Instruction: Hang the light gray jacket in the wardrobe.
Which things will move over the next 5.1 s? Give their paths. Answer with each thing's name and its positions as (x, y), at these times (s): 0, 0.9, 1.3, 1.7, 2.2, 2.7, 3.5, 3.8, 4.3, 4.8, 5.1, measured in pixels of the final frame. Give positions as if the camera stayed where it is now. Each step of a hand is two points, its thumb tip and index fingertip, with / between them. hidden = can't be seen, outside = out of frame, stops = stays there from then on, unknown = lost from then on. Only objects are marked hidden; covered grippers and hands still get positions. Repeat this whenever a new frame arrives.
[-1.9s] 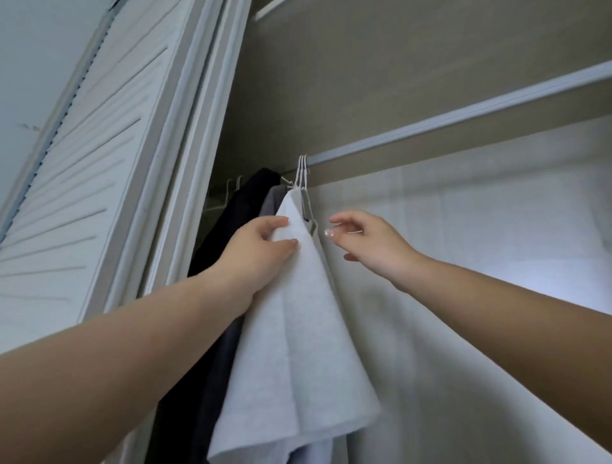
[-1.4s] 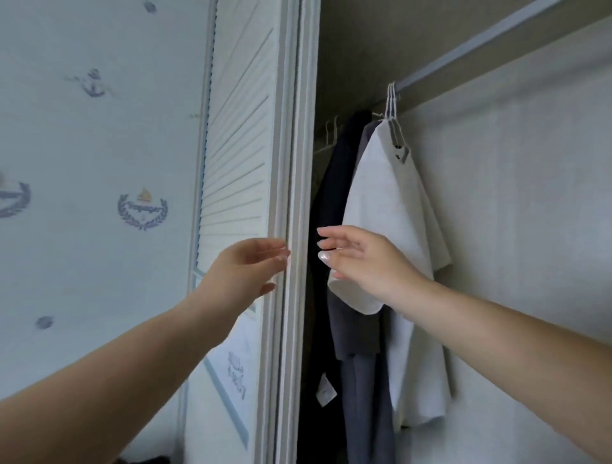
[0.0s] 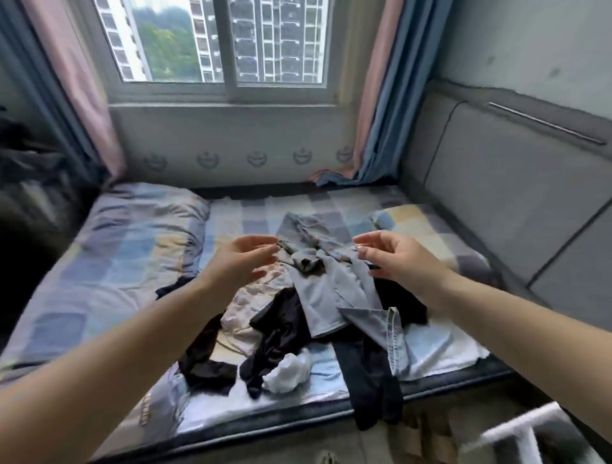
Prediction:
light gray hooded jacket: (253, 306) (253, 306) (253, 306) (253, 306) (254, 297) (252, 286) (259, 262) (247, 272) (245, 245) (358, 305) outside
left hand: (278, 247)/(281, 243) (216, 286)/(217, 283) (204, 293)/(205, 291) (219, 300)/(221, 297) (241, 293)/(245, 277) (249, 296)/(249, 296) (248, 230)/(251, 242) (242, 232)/(244, 230) (246, 156)/(248, 148) (413, 200)/(432, 163) outside
right hand: (357, 249)/(352, 241) (277, 248)/(274, 246) (260, 275)/(259, 275) (251, 287)/(253, 283) (251, 300)/(253, 293) (254, 285)/(249, 291) (263, 241)/(251, 238) (248, 216)/(238, 216) (307, 166)/(294, 154) (501, 209)/(532, 218) unknown

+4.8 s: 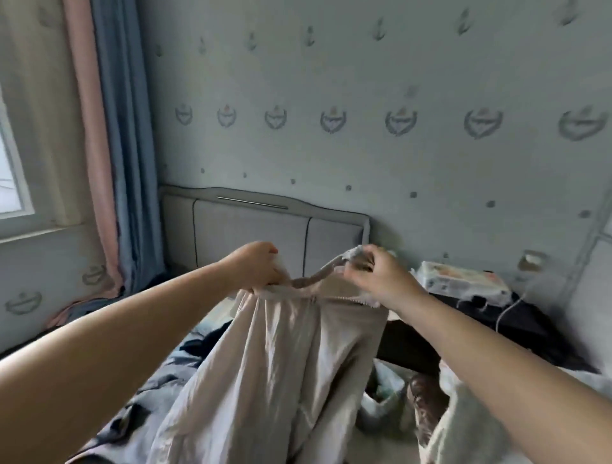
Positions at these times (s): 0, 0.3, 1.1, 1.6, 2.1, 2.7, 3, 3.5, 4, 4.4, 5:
light gray hooded jacket: (282, 373) (447, 397) outside outside outside hidden hidden hidden hidden hidden outside
left hand: (284, 279)/(277, 253) (408, 261)/(410, 265) outside outside outside unknown
right hand: (335, 266)/(347, 265) (524, 325)/(515, 305) outside unknown

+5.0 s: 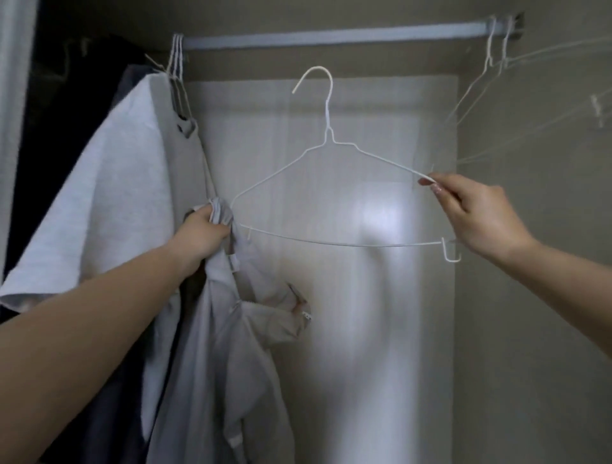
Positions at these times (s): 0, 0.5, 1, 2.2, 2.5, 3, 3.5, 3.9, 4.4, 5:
light gray hooded jacket: (229, 354) (215, 378) (257, 383) (253, 449) (264, 452) outside (304, 451) (301, 461) (306, 454) (253, 460)
white wire hanger: (335, 191) (311, 225) (296, 270) (247, 293) (252, 301) (290, 302) (307, 286) (309, 296) (324, 289) (274, 291)
left hand: (226, 229)/(233, 220) (219, 240)/(228, 233) (274, 217)/(278, 225) (225, 249)/(226, 263) (232, 263)/(235, 271) (286, 282)/(279, 294) (245, 288)/(251, 290) (269, 302)/(247, 318) (293, 289)/(273, 263) (272, 303)/(282, 293)
right hand: (433, 186)/(419, 181) (406, 213)/(391, 211) (371, 267)/(361, 245) (333, 410)/(360, 405) (348, 396)/(370, 384) (333, 360)/(343, 356) (370, 351)/(367, 346) (371, 359)/(381, 351) (338, 348)/(323, 336) (235, 345)/(239, 335)

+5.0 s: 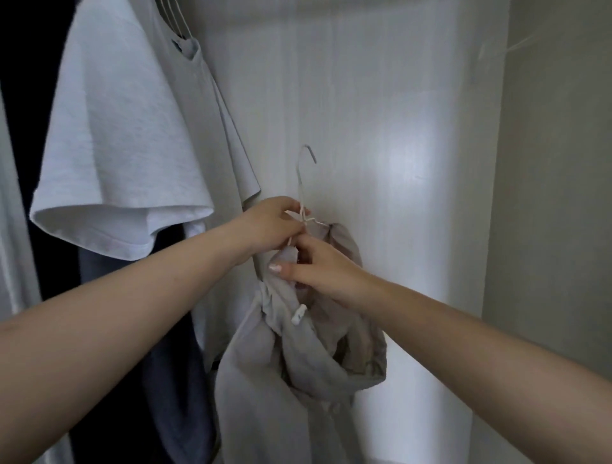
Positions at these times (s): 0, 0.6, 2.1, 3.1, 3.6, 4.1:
light gray hooded jacket: (296, 359) (270, 384) (281, 380) (291, 354) (360, 285) (352, 207)
white wire hanger: (302, 215) (264, 213) (284, 230) (300, 212) (349, 128) (336, 55)
left hand: (302, 224)/(311, 214) (249, 208)/(264, 200) (272, 232)/(287, 224) (296, 211)/(307, 191) (338, 62)/(340, 106) (356, 103)/(329, 82)
right hand: (268, 262)/(271, 252) (340, 392)/(361, 376) (345, 250)/(349, 251) (331, 217)/(327, 237) (385, 168)/(378, 171) (373, 99)/(370, 104)

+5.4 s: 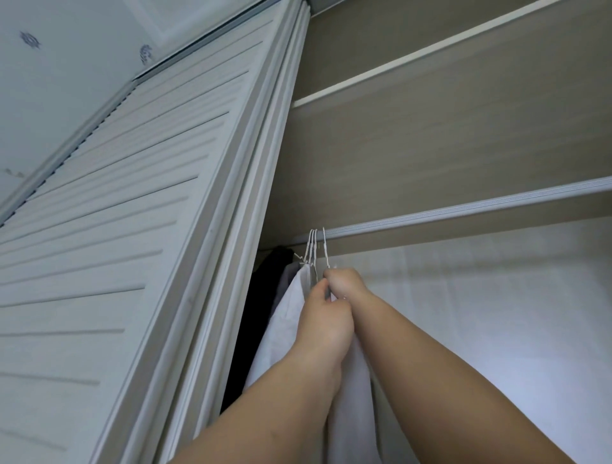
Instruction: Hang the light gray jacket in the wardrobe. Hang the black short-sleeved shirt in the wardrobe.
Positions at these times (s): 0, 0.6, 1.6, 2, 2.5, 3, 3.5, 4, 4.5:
light gray hooded jacket: (349, 402) (333, 410) outside stops
left hand: (344, 310)/(361, 289) (338, 303)/(345, 279) unknown
right hand: (328, 277)/(328, 286) (329, 269)/(323, 271) unknown

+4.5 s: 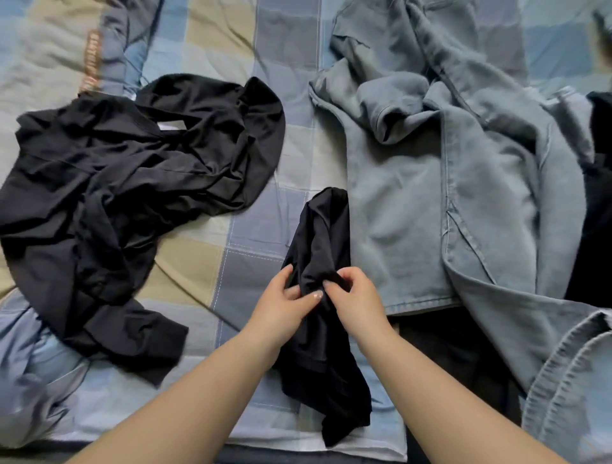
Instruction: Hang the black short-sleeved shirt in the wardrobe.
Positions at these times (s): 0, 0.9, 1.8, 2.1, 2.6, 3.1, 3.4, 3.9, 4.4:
right hand: (324, 279)/(329, 280) (581, 404)/(526, 278) unknown

